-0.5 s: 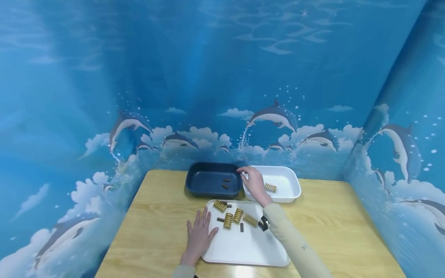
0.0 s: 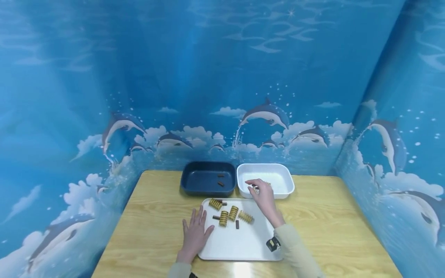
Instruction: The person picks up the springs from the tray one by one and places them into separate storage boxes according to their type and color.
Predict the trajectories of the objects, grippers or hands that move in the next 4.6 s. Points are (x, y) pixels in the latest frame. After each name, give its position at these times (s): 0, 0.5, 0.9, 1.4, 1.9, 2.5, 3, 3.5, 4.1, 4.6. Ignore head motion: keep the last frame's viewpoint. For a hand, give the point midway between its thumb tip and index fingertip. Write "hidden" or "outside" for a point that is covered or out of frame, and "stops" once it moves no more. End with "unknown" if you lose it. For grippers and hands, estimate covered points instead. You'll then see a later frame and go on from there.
large yellow spring: (246, 218) (246, 218) (245, 216) (245, 217) (250, 214) (257, 207) (273, 188) (274, 177) (274, 182) (274, 185)
right hand: (246, 185) (243, 205) (241, 215) (241, 217) (247, 212) (255, 206) (269, 185) (272, 176) (274, 179) (274, 174)

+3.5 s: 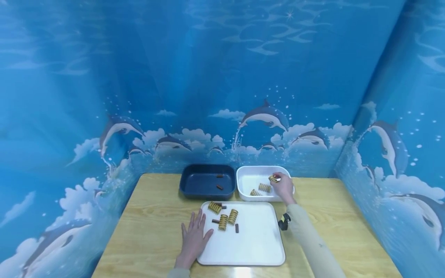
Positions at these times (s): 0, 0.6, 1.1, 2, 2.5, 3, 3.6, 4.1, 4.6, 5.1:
small brown spring: (237, 228) (237, 228) (237, 228) (237, 228) (237, 227) (238, 227) (244, 216) (243, 200) (226, 179) (218, 179)
right hand: (272, 178) (274, 182) (274, 176) (241, 215) (234, 227) (238, 228) (242, 217) (240, 200) (223, 180) (216, 180)

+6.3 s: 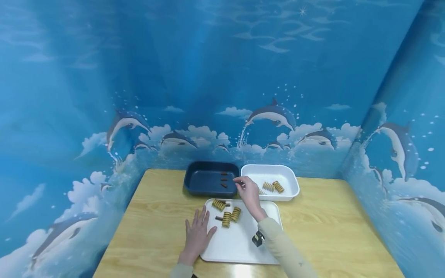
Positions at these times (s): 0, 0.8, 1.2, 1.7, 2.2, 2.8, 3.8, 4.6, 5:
large yellow spring: (236, 214) (236, 214) (238, 217) (241, 219) (241, 219) (247, 212) (255, 178) (250, 183) (251, 182)
right hand: (234, 182) (232, 210) (235, 213) (240, 219) (238, 220) (244, 212) (253, 178) (250, 184) (249, 178)

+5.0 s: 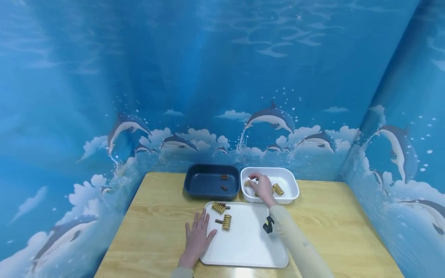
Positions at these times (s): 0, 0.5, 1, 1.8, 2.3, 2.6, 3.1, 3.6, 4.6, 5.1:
large yellow spring: (227, 222) (227, 222) (227, 222) (232, 221) (237, 219) (238, 219) (238, 215) (245, 205) (249, 186) (249, 188)
right hand: (248, 180) (240, 191) (225, 210) (227, 219) (235, 219) (235, 220) (235, 216) (242, 205) (247, 190) (247, 186)

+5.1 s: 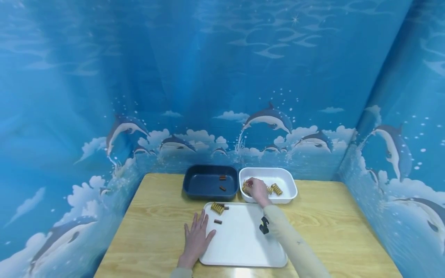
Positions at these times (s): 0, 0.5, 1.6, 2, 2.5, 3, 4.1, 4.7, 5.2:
small brown spring: (218, 222) (218, 222) (218, 221) (219, 221) (228, 215) (231, 204) (221, 180) hidden hidden
right hand: (246, 186) (243, 183) (214, 221) (216, 223) (224, 214) (227, 203) (220, 182) (221, 178) (222, 188)

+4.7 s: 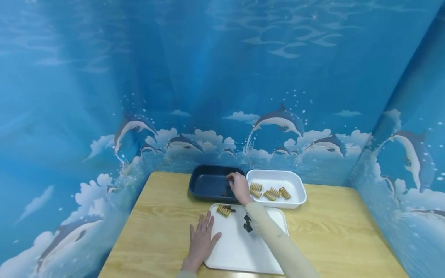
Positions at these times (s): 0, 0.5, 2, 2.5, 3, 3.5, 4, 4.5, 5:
large yellow spring: (224, 211) (224, 211) (221, 213) (229, 206) (242, 195) (270, 182) (273, 181) (272, 182) hidden
right hand: (228, 180) (229, 191) (218, 215) (227, 207) (240, 196) (268, 182) (273, 182) (272, 180) (264, 177)

